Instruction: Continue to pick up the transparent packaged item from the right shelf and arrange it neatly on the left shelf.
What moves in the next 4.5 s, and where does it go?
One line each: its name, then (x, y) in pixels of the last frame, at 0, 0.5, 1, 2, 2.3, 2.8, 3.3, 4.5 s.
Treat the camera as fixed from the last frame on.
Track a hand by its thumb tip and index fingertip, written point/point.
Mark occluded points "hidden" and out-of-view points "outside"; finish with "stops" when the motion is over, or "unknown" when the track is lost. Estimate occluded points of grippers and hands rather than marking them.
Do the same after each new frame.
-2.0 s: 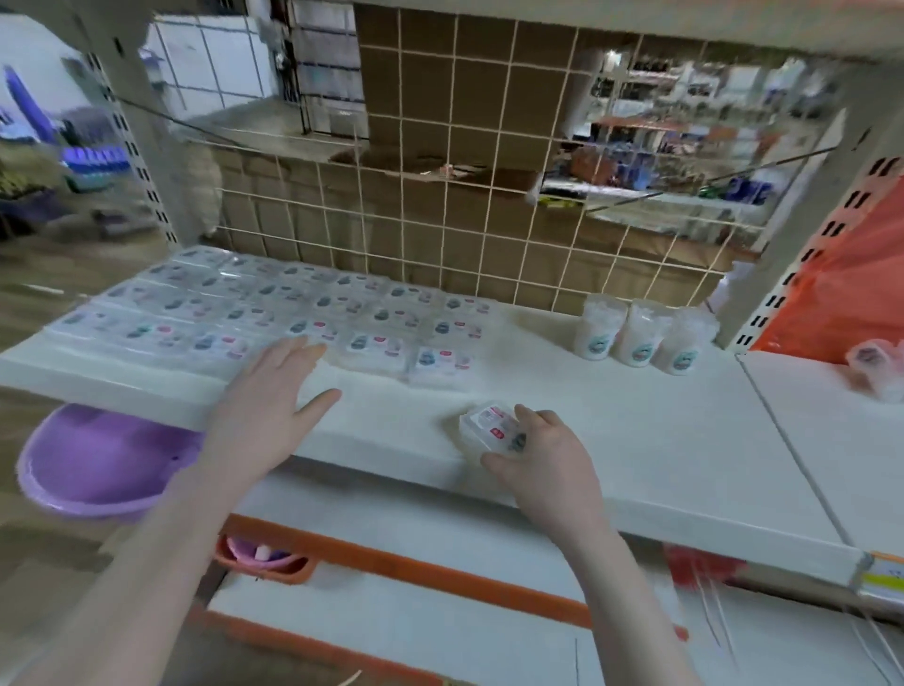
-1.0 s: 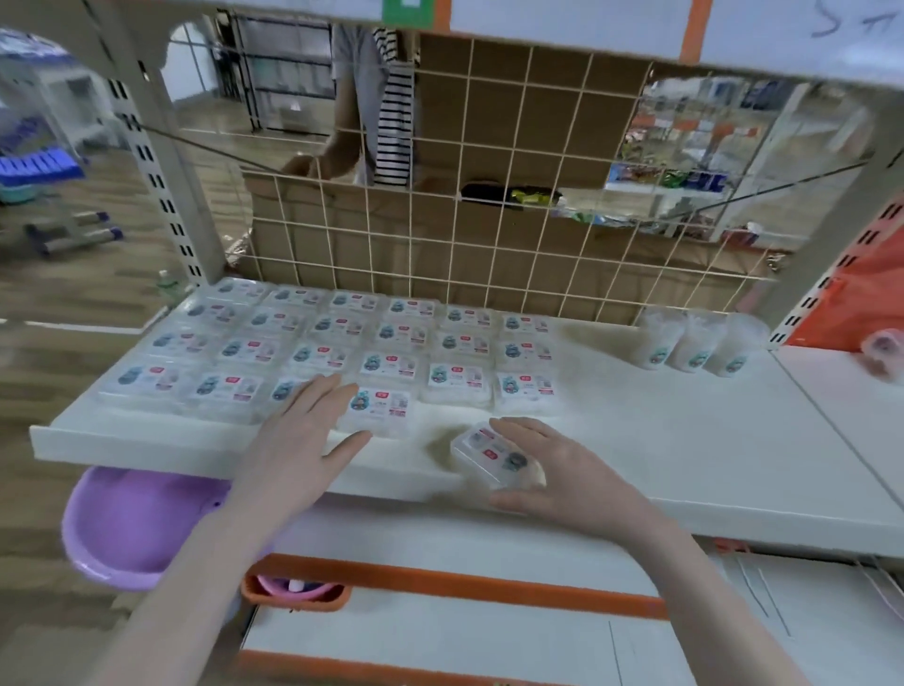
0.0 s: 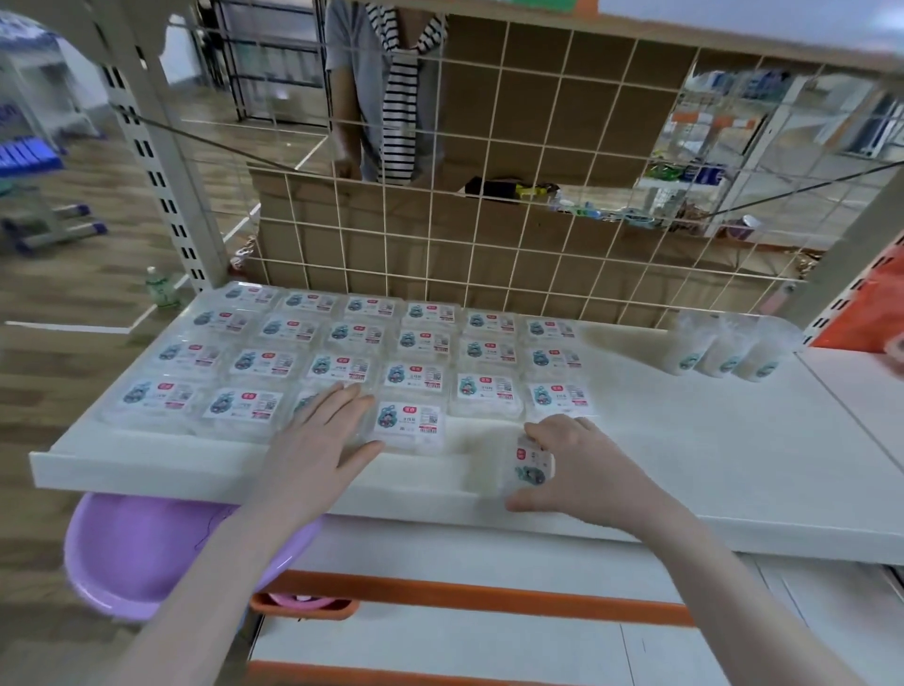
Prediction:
clear flat floss-pick box with label: (528, 464) (514, 468) (489, 447) (485, 422) (485, 422) (485, 422) hidden hidden
left hand: (384, 438)/(371, 390) (385, 427)/(367, 414) (382, 438)/(372, 394) (417, 434)/(405, 383) (550, 480)/(526, 417) outside outside outside
right hand: (499, 497)/(519, 436) (497, 482)/(510, 434) (468, 460)/(493, 434) (552, 465)/(578, 448) (731, 560)/(759, 544) outside outside outside

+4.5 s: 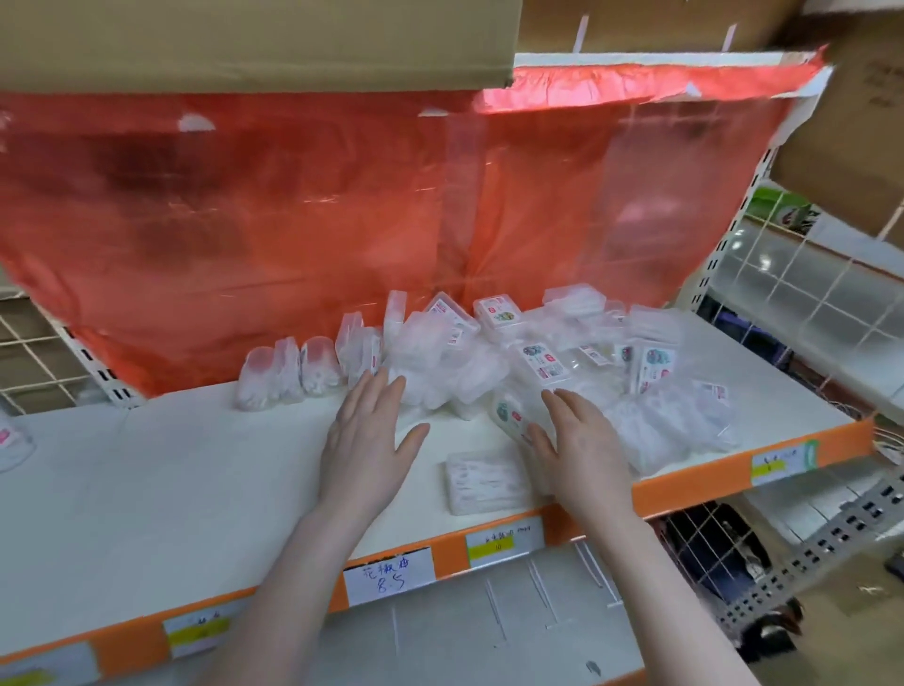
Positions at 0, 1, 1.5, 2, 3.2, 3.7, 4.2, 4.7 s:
clear flat floss-pick box with label: (517, 420) (496, 422) (475, 440) (483, 442) (459, 454) (356, 497) outside outside
clear flat floss-pick box with label: (410, 399) (406, 389) (407, 392) (396, 412) (323, 481) (202, 551) outside outside
left hand: (423, 417)/(400, 369) (404, 413)/(398, 363) (421, 409)/(397, 368) (405, 426)/(399, 387) (331, 502)/(315, 438) (220, 574)/(199, 488) outside outside
right hand: (535, 432)/(549, 410) (524, 404)/(511, 390) (475, 433)/(499, 425) (474, 457)/(495, 410) (463, 472)/(471, 431) (358, 522)/(368, 464) outside outside

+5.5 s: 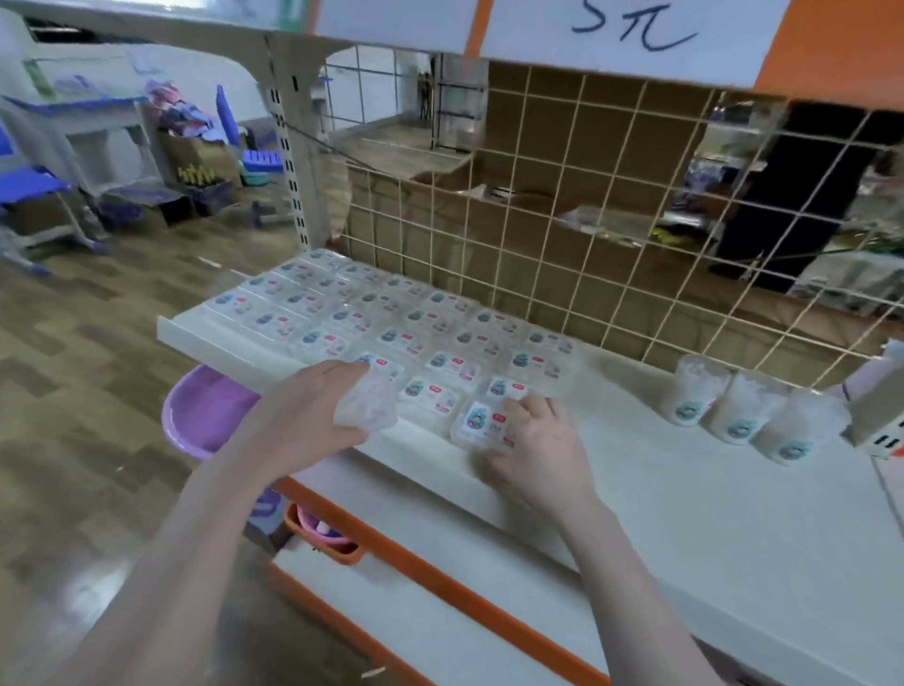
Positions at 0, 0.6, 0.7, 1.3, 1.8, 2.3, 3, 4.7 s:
clear flat floss-pick box with label: (366, 402) (328, 383) (316, 384) (205, 368) (219, 315) (264, 310) (257, 286) (271, 301)
left hand: (366, 424)/(369, 351) (328, 406)/(342, 336) (315, 406)/(331, 336) (205, 390)/(221, 320) (216, 331)/(233, 278) (259, 322)/(283, 278) (254, 287)/(275, 277) (251, 318)/(306, 290)
right hand: (488, 443)/(504, 401) (490, 447)/(504, 398) (484, 453)/(505, 411) (345, 385)/(362, 367) (328, 330)/(341, 323) (333, 340)/(334, 327) stops

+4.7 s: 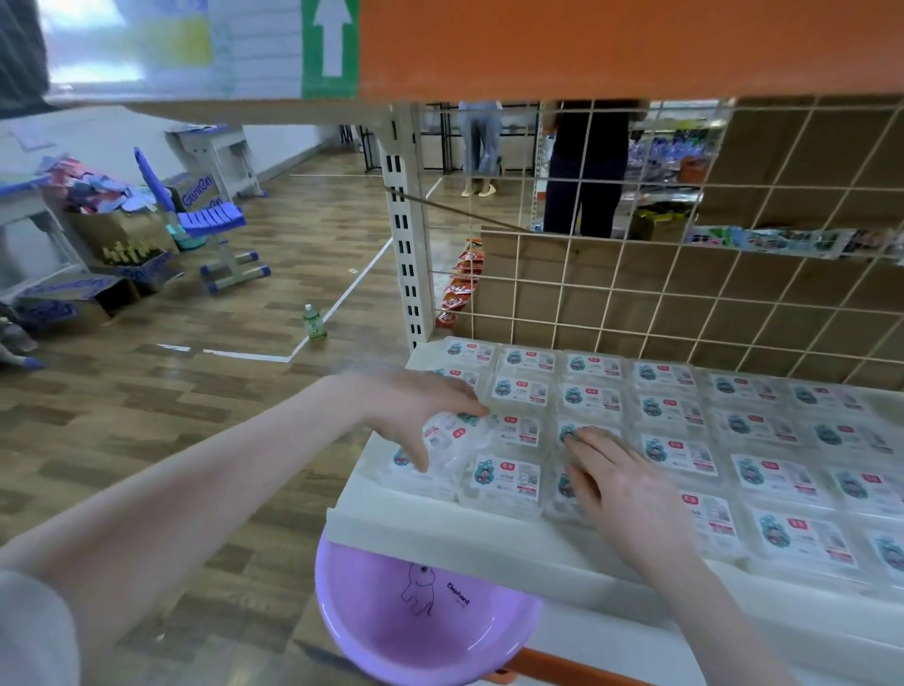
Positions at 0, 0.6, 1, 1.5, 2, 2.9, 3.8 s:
clear flat floss-pick box with label: (452, 437) (435, 456) (446, 456) (455, 472) (410, 516) (414, 487) (423, 489)
left hand: (442, 471)/(484, 407) (440, 497)/(469, 415) (438, 476)/(480, 419) (458, 496)/(479, 421) (425, 550)/(430, 467) (418, 519)/(435, 449) (418, 477)/(416, 436)
right hand: (577, 474)/(573, 451) (576, 474)/(572, 453) (574, 472)/(571, 452) (575, 468)/(573, 451) (575, 464)/(574, 454) (579, 465)/(573, 454) (611, 510)/(623, 484)

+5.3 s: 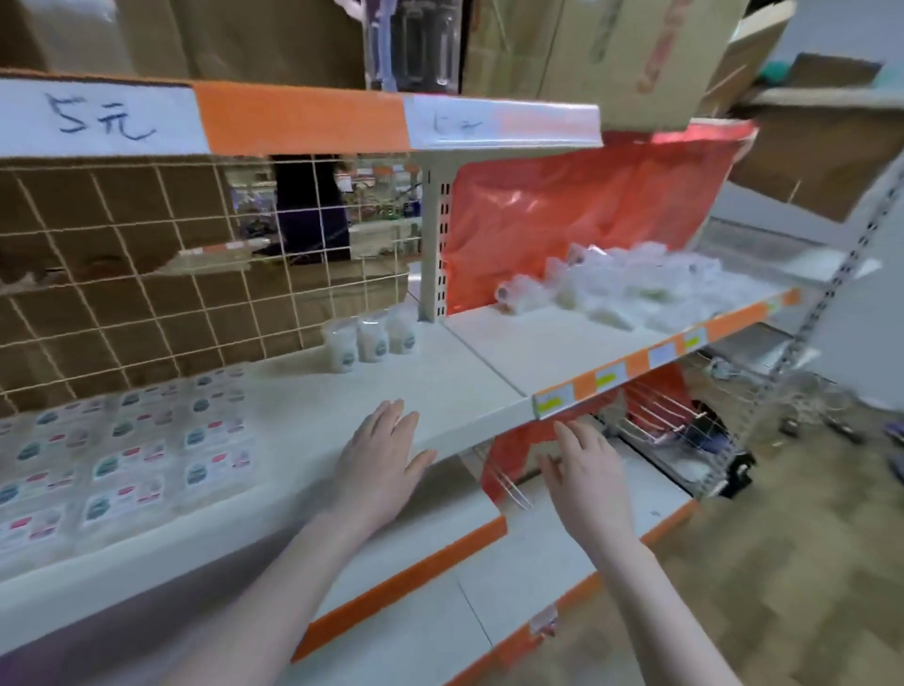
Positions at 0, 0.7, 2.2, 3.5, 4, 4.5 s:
clear cylindrical floss-pick container: hidden (537, 280) (521, 290) (546, 326) (534, 326) (476, 351)
translucent flat plastic box: hidden (634, 299) (617, 293) (606, 315) (582, 322) (536, 333)
left hand: (432, 440)/(416, 397) (559, 337)/(547, 311) (528, 302)/(516, 284) (544, 349)/(539, 325) (531, 338)/(516, 315) (481, 351)/(452, 324)
right hand: (550, 461)/(564, 436) (628, 364)/(637, 348) (616, 309)/(618, 294) (602, 334)/(601, 323) (577, 334)/(567, 317) (534, 344)/(518, 328)

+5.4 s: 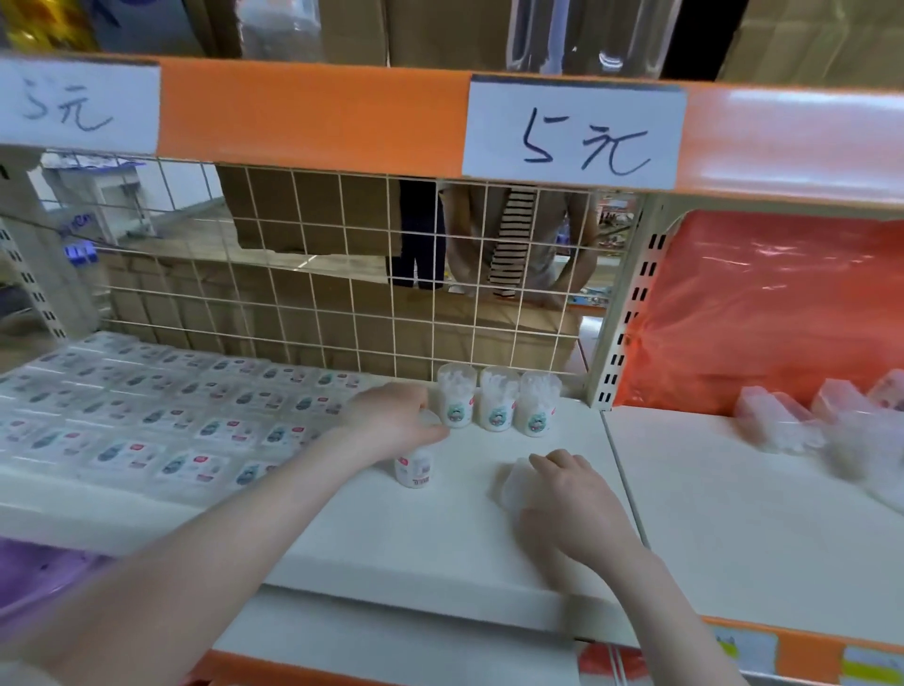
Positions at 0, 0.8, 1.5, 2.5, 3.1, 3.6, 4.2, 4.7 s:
clear cylindrical floss-pick container: (414, 455) (415, 451) (438, 461) (454, 457) (449, 431) (452, 424) stops
translucent flat plastic box: (524, 487) (533, 490) (542, 492) (542, 492) (540, 491) (541, 492) (534, 495) (471, 497)
left hand: (444, 421)/(418, 414) (412, 441)/(449, 411) (410, 446)/(462, 422) (453, 454)/(482, 415) (455, 426)/(472, 388) (456, 419)/(473, 388) (445, 420)/(455, 386) (324, 461)/(324, 426)
right hand: (519, 499)/(523, 456) (537, 505)/(537, 464) (548, 508)/(547, 470) (548, 507)/(546, 467) (547, 509)/(547, 470) (547, 508)/(547, 469) (532, 510)/(539, 465) (469, 512)/(473, 460)

